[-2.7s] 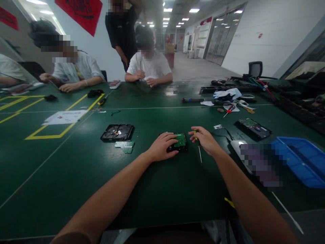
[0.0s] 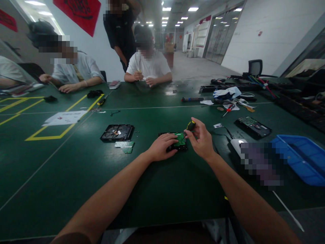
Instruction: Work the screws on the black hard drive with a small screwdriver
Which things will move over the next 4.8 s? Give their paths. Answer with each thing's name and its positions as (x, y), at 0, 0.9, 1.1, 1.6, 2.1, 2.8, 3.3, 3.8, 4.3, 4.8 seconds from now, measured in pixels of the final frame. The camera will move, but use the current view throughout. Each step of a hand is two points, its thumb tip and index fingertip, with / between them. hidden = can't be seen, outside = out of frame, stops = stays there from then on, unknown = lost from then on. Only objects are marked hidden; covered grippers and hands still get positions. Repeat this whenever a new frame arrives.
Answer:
right hand: (187, 133)/(191, 118) (187, 131)/(188, 119) (186, 130)/(186, 119) (182, 128)/(181, 119) (186, 131)/(185, 121) (186, 132)/(188, 119) stops

